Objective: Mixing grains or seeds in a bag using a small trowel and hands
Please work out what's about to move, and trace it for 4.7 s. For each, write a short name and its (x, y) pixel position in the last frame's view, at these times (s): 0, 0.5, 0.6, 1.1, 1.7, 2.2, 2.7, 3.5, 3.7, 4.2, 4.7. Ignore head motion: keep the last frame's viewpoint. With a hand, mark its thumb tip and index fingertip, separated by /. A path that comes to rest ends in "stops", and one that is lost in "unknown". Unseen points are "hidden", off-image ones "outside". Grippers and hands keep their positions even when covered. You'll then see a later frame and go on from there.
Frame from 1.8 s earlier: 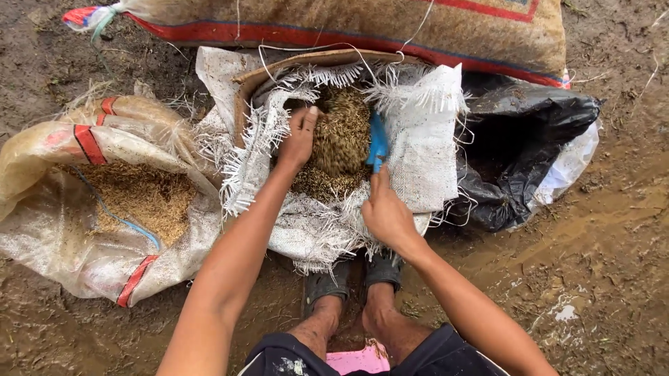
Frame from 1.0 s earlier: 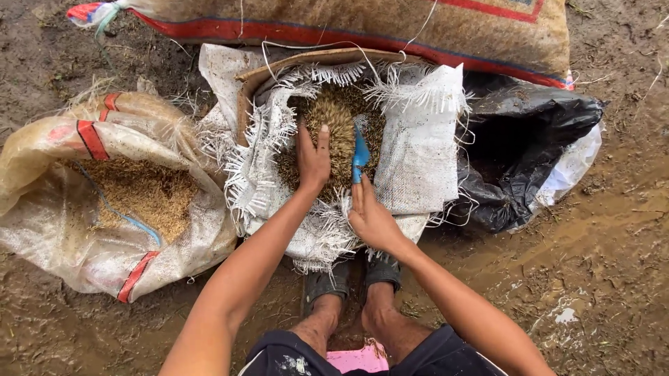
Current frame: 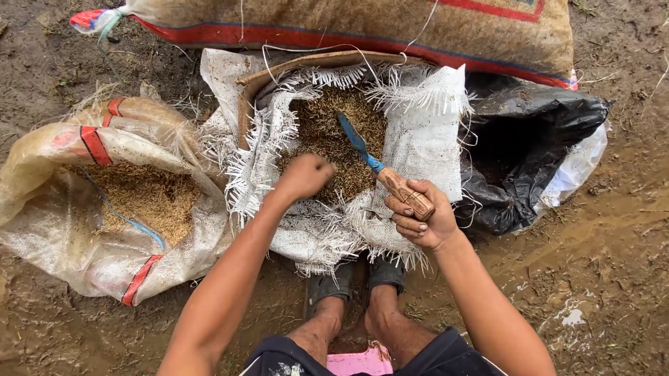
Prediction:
blue trowel with wooden handle: (374, 164) (377, 168) (376, 169) (376, 171) (382, 166) (403, 165) (380, 155) (379, 159) (356, 166) (349, 169) (345, 182)
left hand: (332, 172)/(330, 178) (332, 189)/(324, 190) (319, 194)/(309, 193) (329, 183)/(323, 168) (370, 197)/(367, 181) (352, 164)/(348, 143) (342, 159)/(357, 162) (321, 128)/(303, 138) (328, 128)/(311, 135) (309, 130)/(317, 146) (289, 114)/(294, 108)
right hand: (409, 177)/(399, 191) (405, 185)/(398, 197) (403, 187)/(393, 196) (402, 193)/(378, 184) (410, 190)/(392, 193) (399, 215)/(415, 184) (370, 206)/(388, 170) (366, 204)/(383, 171) (349, 212)/(362, 177) (345, 209)/(357, 171) (373, 208)/(349, 191)

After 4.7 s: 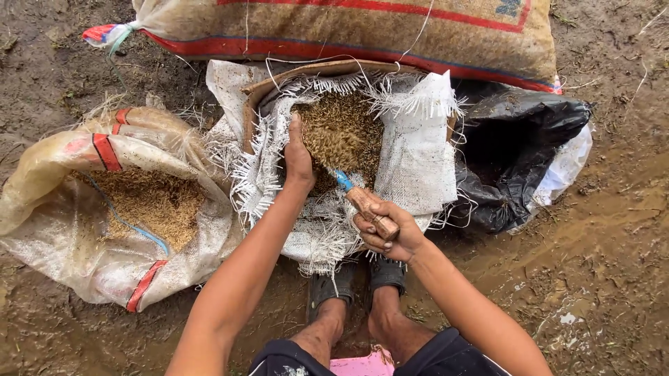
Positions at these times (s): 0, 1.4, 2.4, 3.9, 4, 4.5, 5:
blue trowel with wooden handle: (346, 183) (386, 170) (380, 156) (375, 161) (373, 161) (351, 176) (367, 167)
left hand: (292, 120)/(296, 115) (309, 115)/(307, 106) (313, 114)/(298, 116) (322, 141)/(295, 128) (327, 137)/(299, 125) (300, 132)/(303, 136) (330, 164)/(322, 135)
right hand: (374, 207)/(350, 192) (386, 204)/(398, 178) (394, 207)/(394, 169) (361, 207)/(382, 175) (361, 205)/(382, 173) (355, 224)/(363, 185) (377, 218)/(380, 181)

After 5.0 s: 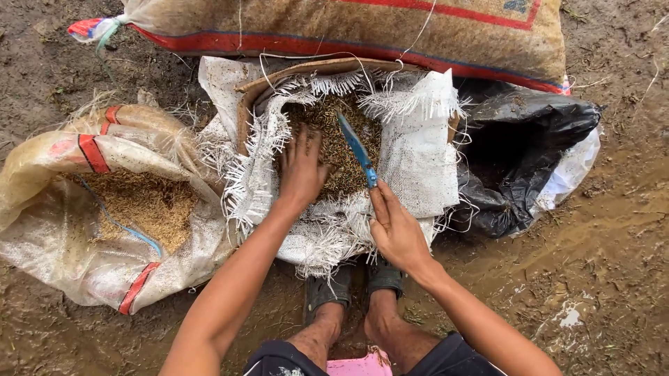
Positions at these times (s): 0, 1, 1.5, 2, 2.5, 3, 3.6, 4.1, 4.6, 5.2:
blue trowel with wooden handle: (367, 169) (344, 171) (344, 171) (344, 171) (344, 171) (344, 171) (344, 171) (344, 171) (344, 171) (350, 154)
brown grain and soil mixture: (334, 144) (322, 149) stops
left hand: (328, 166)/(320, 135) (362, 110)/(360, 121) (304, 64)/(303, 60) (270, 47)/(279, 46) (291, 75)/(288, 74) (289, 50)/(281, 18) (312, 69)/(324, 61) (285, 28)/(288, 29) (283, 57)/(273, 60) (289, 41)/(274, 15)
right hand: (376, 223)/(380, 185) (394, 92)/(398, 93) (426, 51)/(435, 64) (426, 52)/(432, 65) (425, 80)/(429, 85) (388, 76)/(389, 83) (333, 92)/(332, 93) (351, 38)/(350, 43) (359, 70)/(371, 62) (356, 178)/(356, 162)

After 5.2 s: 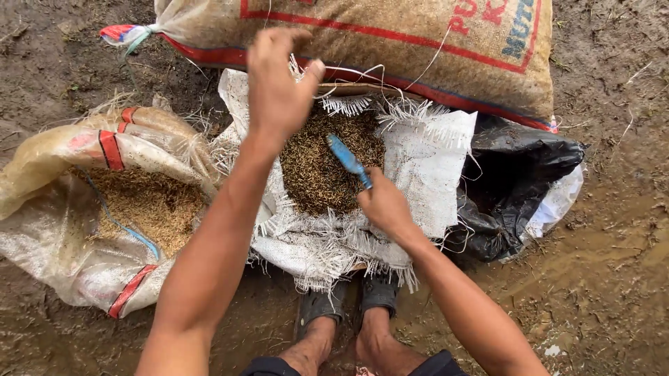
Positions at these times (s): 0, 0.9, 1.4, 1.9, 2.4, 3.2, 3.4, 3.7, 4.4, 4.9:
blue trowel with wooden handle: (356, 170) (399, 177) (378, 173) (374, 189) (467, 196) (515, 208) (514, 189) (509, 207) (491, 206) (485, 192)
black plastic bag: (512, 185) (512, 185) (512, 185) (512, 185) (512, 185) (495, 165) (496, 171) (515, 185) (468, 180) (476, 179)
brown grain and soil mixture: (326, 162) (330, 163) (336, 162) (337, 164) (302, 156) stops
left hand: (317, 62)/(306, 38) (344, 203)/(329, 207) (333, 161)/(301, 145) (335, 159)/(327, 151) (431, 185)/(434, 169) (436, 227)/(441, 209) (437, 235)/(444, 221) (494, 211)/(459, 207) (427, 195)/(423, 189) (457, 172)/(437, 179)
right hand: (362, 194)/(362, 178) (394, 195)/(401, 183) (373, 185)/(381, 177) (375, 209)/(380, 191) (470, 236)/(481, 202) (522, 229)/(523, 212) (528, 206)/(529, 190) (526, 223)/(525, 210) (506, 215)/(502, 204) (491, 198)/(495, 189)

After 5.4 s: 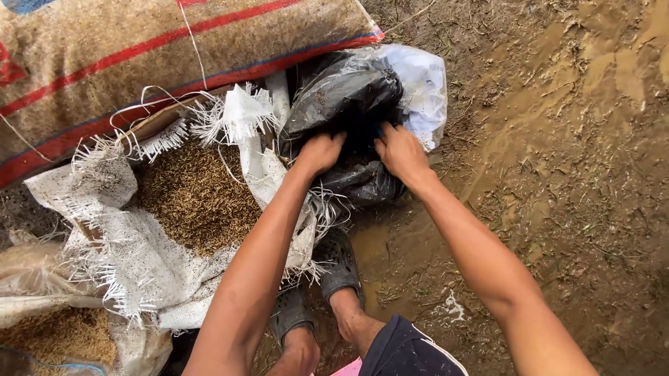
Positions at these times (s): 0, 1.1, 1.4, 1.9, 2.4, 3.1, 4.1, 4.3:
blue trowel with wooden handle: (378, 133) (378, 149) (388, 154) (376, 163) (248, 222) (203, 212) (239, 204) (229, 206)
brown grain and soil mixture: (199, 196) (199, 196) (199, 196) (199, 196) (199, 196) (199, 196) (236, 185) (228, 185)
left hand: (346, 138)/(335, 149) (332, 90)/(337, 117) (341, 95)/(345, 120) (296, 110)/(306, 102) (166, 188)/(178, 175) (138, 189)/(154, 189) (195, 212)/(156, 191) (179, 209)/(152, 186)
right hand: (373, 145)/(378, 132) (391, 161)/(386, 146) (405, 167)/(396, 152) (401, 181)/(383, 164) (260, 238)/(258, 218) (220, 238)/(227, 210) (250, 239)/(254, 209) (241, 241)/(245, 209)

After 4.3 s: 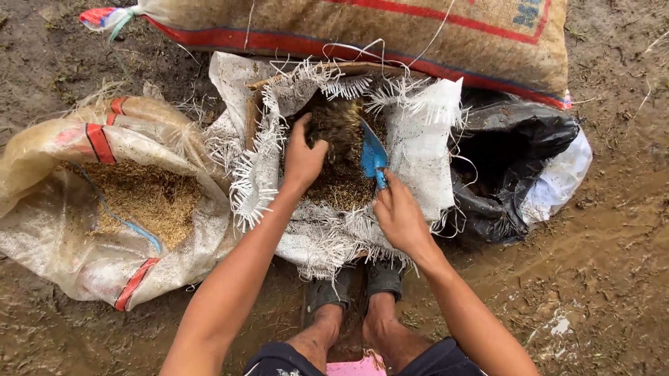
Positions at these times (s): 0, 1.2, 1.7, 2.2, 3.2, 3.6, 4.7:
blue trowel with wooden handle: (377, 169) (362, 167) (388, 174) (382, 172) (398, 170) (397, 170) (372, 171)
left hand: (326, 148)/(309, 116) (319, 118)/(312, 108) (336, 159)/(297, 139) (329, 144)/(330, 137) (376, 190)/(369, 172) (372, 195)/(367, 182) (349, 135)/(315, 119)
right hand: (376, 204)/(385, 179) (370, 203)/(374, 173) (386, 208)/(396, 185) (376, 204)/(386, 181) (393, 203)/(406, 176) (391, 204)/(404, 178) (365, 200)/(376, 178)

